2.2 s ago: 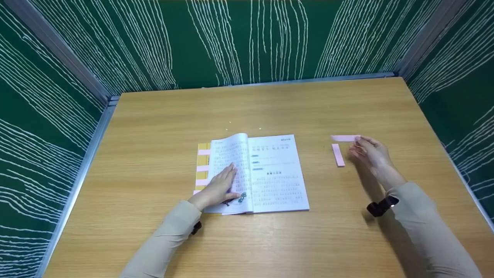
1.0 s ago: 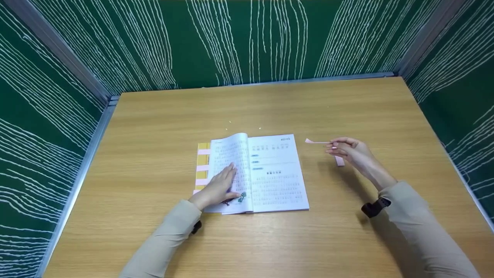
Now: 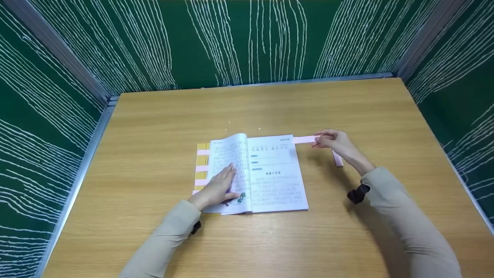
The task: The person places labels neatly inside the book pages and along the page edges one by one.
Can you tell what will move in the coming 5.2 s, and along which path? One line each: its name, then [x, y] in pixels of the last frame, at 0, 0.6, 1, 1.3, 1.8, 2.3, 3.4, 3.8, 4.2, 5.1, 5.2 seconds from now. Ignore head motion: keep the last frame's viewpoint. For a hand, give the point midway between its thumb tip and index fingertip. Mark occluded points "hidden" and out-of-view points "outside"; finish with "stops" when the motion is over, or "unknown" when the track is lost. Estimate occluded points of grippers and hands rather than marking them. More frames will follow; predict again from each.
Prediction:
pink sticky label: [305, 140] [298, 142] [298, 145] [298, 146] [299, 147] [299, 148] [301, 147] [302, 147] hidden hidden hidden
right hand: [325, 135] [318, 137] [316, 140] [316, 142] [316, 143] [318, 141] [303, 152] [299, 158] unknown

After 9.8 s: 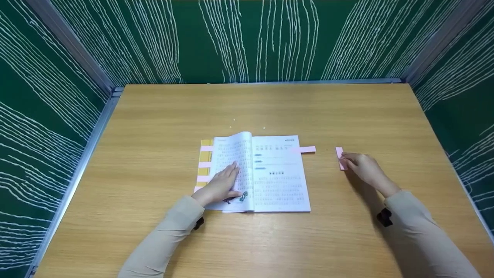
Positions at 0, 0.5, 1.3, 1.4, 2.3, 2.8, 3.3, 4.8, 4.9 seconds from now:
pink sticky label: [340, 158] [341, 157] [343, 153] [344, 152] [347, 150] [348, 149] [350, 149] stops
right hand: [354, 158] [354, 154] [357, 150] [358, 149] [365, 147] [367, 147] [370, 146] stops

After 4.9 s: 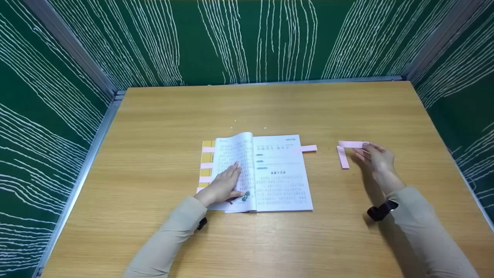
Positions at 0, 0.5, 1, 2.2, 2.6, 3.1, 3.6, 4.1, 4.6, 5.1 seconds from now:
pink sticky label: [353, 144] [347, 142] [341, 142] [326, 145] [318, 151] [311, 161] [306, 166] stops
right hand: [373, 142] [366, 140] [362, 141] [348, 148] [338, 152] [332, 158] [326, 161] stops

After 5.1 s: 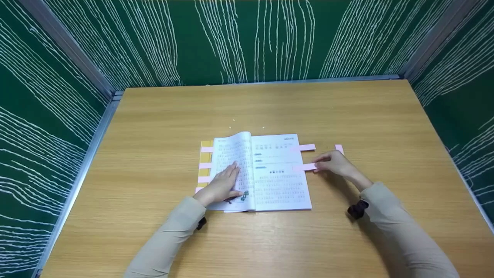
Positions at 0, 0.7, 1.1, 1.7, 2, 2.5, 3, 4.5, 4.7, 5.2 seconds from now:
right hand: [324, 162] [328, 158] [323, 161] [312, 174] unknown

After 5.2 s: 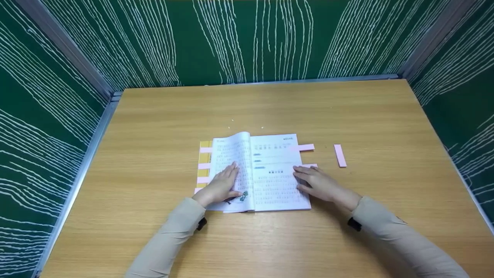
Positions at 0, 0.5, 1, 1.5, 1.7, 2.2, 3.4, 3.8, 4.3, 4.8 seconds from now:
right hand: [305, 178] [314, 172] [331, 164] [343, 159] [346, 158] [349, 157] stops

